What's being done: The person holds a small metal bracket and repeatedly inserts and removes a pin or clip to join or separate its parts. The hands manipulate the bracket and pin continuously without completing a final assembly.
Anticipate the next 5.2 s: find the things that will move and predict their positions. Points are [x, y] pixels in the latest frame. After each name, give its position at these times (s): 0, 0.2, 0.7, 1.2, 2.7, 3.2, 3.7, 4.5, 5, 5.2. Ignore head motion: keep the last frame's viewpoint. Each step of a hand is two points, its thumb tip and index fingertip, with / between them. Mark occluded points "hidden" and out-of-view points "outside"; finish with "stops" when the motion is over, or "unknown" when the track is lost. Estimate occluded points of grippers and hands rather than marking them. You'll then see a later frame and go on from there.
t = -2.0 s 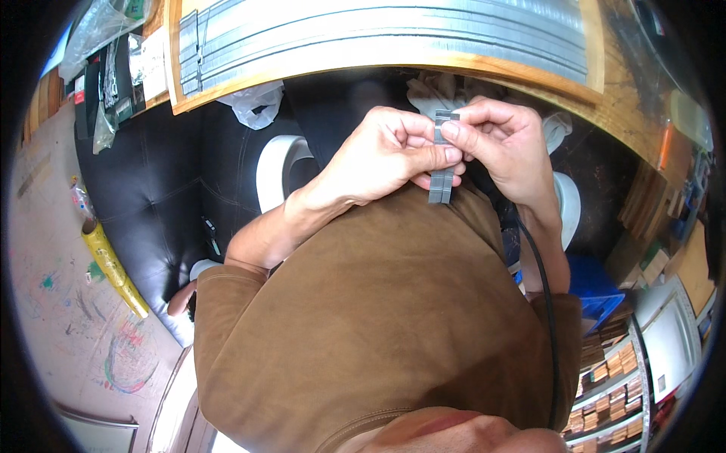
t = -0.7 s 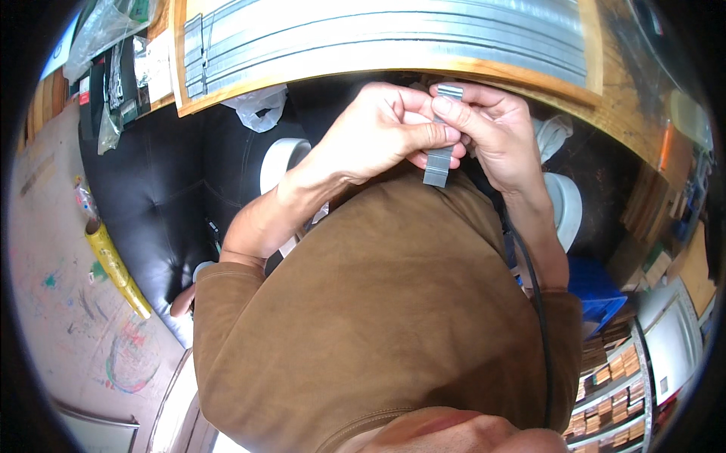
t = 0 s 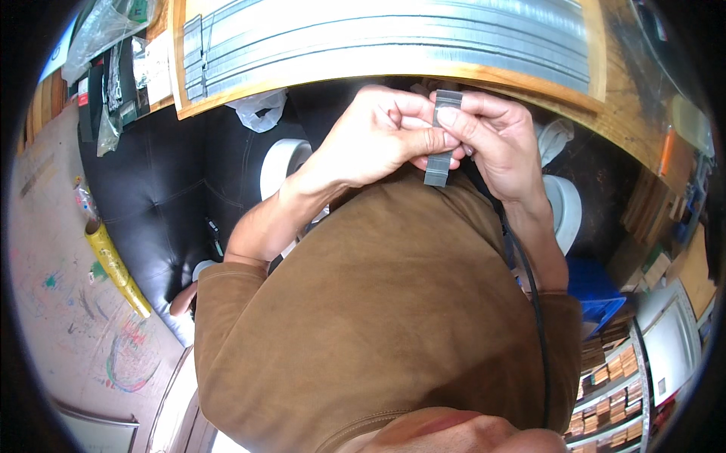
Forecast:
stack of thin gray metal pins: [442, 138] [442, 150] [441, 154] [436, 154] [438, 159] [436, 157] [436, 157] [440, 160] [442, 133] [443, 132]
left hand: [456, 134]/[460, 138] [455, 152]/[463, 150] [454, 156]/[463, 153] [451, 153]/[459, 151] [447, 160]/[459, 153] [449, 157]/[454, 153] [450, 154]/[457, 154] [454, 157]/[460, 156] [456, 120]/[465, 118] [457, 122]/[463, 121]
right hand: [447, 115]/[431, 102] [446, 133]/[432, 118] [444, 137]/[429, 122] [453, 133]/[451, 106] [458, 132]/[454, 122] [515, 129]/[509, 124] [509, 133]/[506, 122] [452, 135]/[452, 121] [453, 100]/[440, 90] [452, 99]/[440, 90]

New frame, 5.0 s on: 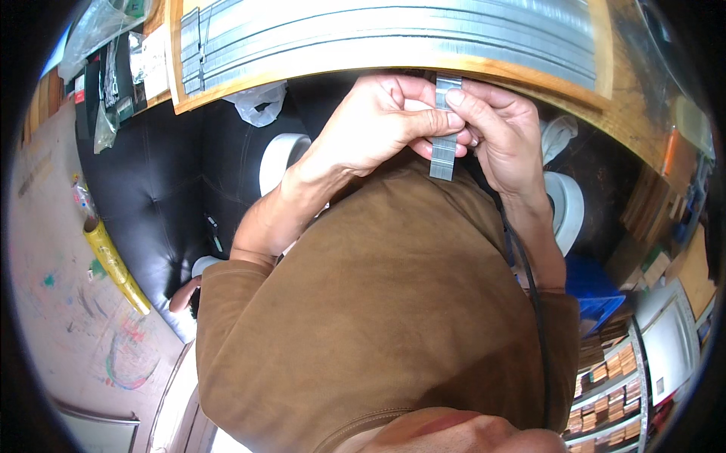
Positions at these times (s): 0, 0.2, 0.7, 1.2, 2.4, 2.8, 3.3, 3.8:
stack of thin gray metal pins: [446, 128] [446, 128] [444, 128] [441, 163] [440, 160] [445, 162] stops
left hand: [460, 115]/[469, 114] [461, 117]/[467, 116] [458, 116]/[465, 113] [459, 163]/[459, 157] [457, 156]/[460, 150] [456, 164]/[462, 157] stops
right hand: [457, 95]/[444, 85] [456, 94]/[443, 84] [455, 91]/[441, 84] [463, 126]/[449, 114] [452, 129]/[443, 105] [444, 135]/[435, 118] [448, 133]/[442, 114] [453, 132]/[447, 113]

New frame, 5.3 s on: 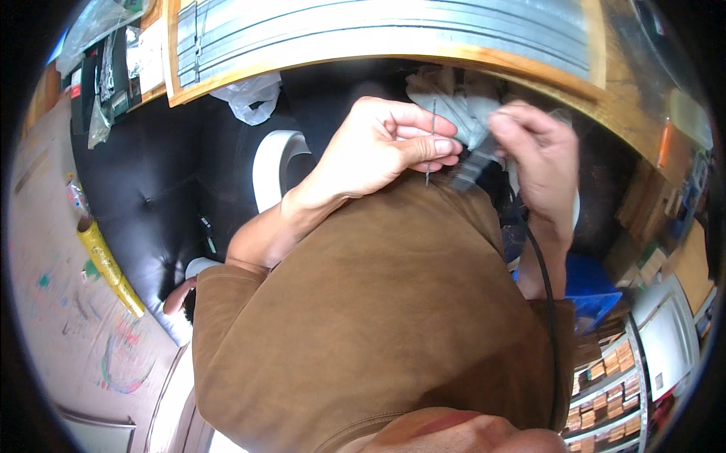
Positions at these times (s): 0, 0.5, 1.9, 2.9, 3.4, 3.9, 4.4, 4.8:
stack of thin gray metal pins: [478, 161] [490, 168] [511, 159] [458, 146] [447, 130] [442, 120] [448, 136] [450, 121]
single thin metal pin: [431, 143] [435, 148] [454, 135] hidden hidden hidden hidden hidden
left hand: [449, 142]/[455, 132] [453, 148]/[459, 137] [471, 142]/[474, 125] [463, 138]/[472, 133] [461, 122]/[469, 120] [456, 100]/[462, 106] [460, 129]/[467, 123] [460, 130]/[465, 122]
right hand: [496, 121]/[488, 117] [506, 131]/[498, 130] [531, 129]/[522, 122] [470, 108]/[459, 98] [455, 90]/[442, 82] [453, 83]/[435, 77] [448, 103]/[440, 94] [453, 91]/[440, 88]

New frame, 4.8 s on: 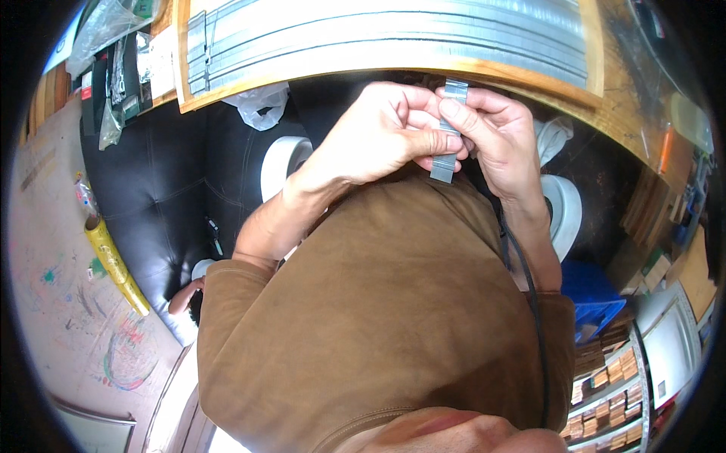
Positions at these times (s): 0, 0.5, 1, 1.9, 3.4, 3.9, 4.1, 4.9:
stack of thin gray metal pins: [449, 131] [448, 134] [448, 147] [443, 160] [444, 132] [439, 145] [441, 138] [441, 138]
left hand: [459, 140]/[464, 132] [457, 130]/[461, 125] [461, 150]/[467, 147] [454, 158]/[463, 148] [455, 124]/[465, 123] [451, 139]/[458, 136] stops
right hand: [451, 103]/[440, 99] [447, 101]/[436, 93] [456, 105]/[444, 109] [442, 134]/[431, 119] [444, 101]/[430, 91] [443, 115]/[424, 103] [446, 108]/[428, 98] [445, 109]/[432, 106]

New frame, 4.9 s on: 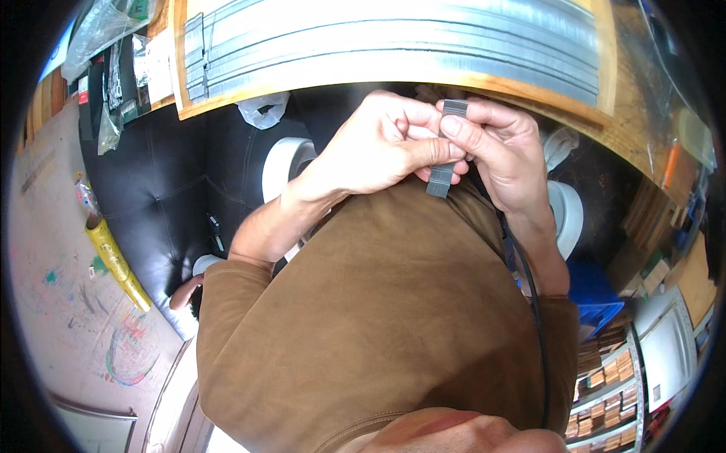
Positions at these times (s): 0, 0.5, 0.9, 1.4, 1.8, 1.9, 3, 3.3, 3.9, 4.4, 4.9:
stack of thin gray metal pins: [447, 148] [446, 163] [441, 162] [440, 163] [440, 163] [440, 163] [445, 166] [441, 164] [446, 172] stops
left hand: [458, 147]/[467, 144] [457, 163]/[466, 158] [456, 158]/[464, 154] [453, 161]/[460, 155] [454, 162]/[461, 154] [454, 162]/[461, 155] [459, 165]/[465, 159] [457, 163]/[461, 157] [461, 172]/[468, 166] stops
right hand: [452, 120]/[439, 115] [451, 134]/[442, 133] [458, 136]/[458, 107] [458, 135]/[460, 112] [460, 135]/[461, 112] [461, 136]/[462, 113] [484, 135]/[478, 133] [686, 171]/[678, 151] [469, 146]/[464, 135] [462, 150]/[462, 122] [462, 150]/[464, 124]

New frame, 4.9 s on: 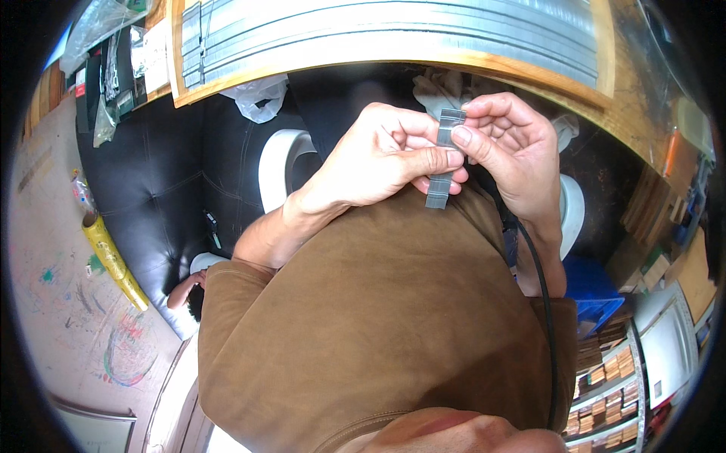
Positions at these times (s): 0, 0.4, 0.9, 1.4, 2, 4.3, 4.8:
small sliver of metal pins: hidden [461, 149] [459, 151] [632, 147] hidden hidden hidden
left hand: [458, 155]/[465, 152] [459, 154]/[469, 146] [459, 156]/[467, 149] [459, 150]/[465, 144] [464, 153]/[469, 156] [461, 145]/[471, 142] [458, 143]/[468, 137]
right hand: [461, 134]/[462, 108] [467, 130]/[466, 111] [466, 127]/[460, 122] [671, 142]/[664, 122] [465, 125]/[458, 116] [448, 119]/[439, 113] [449, 114]/[438, 108]

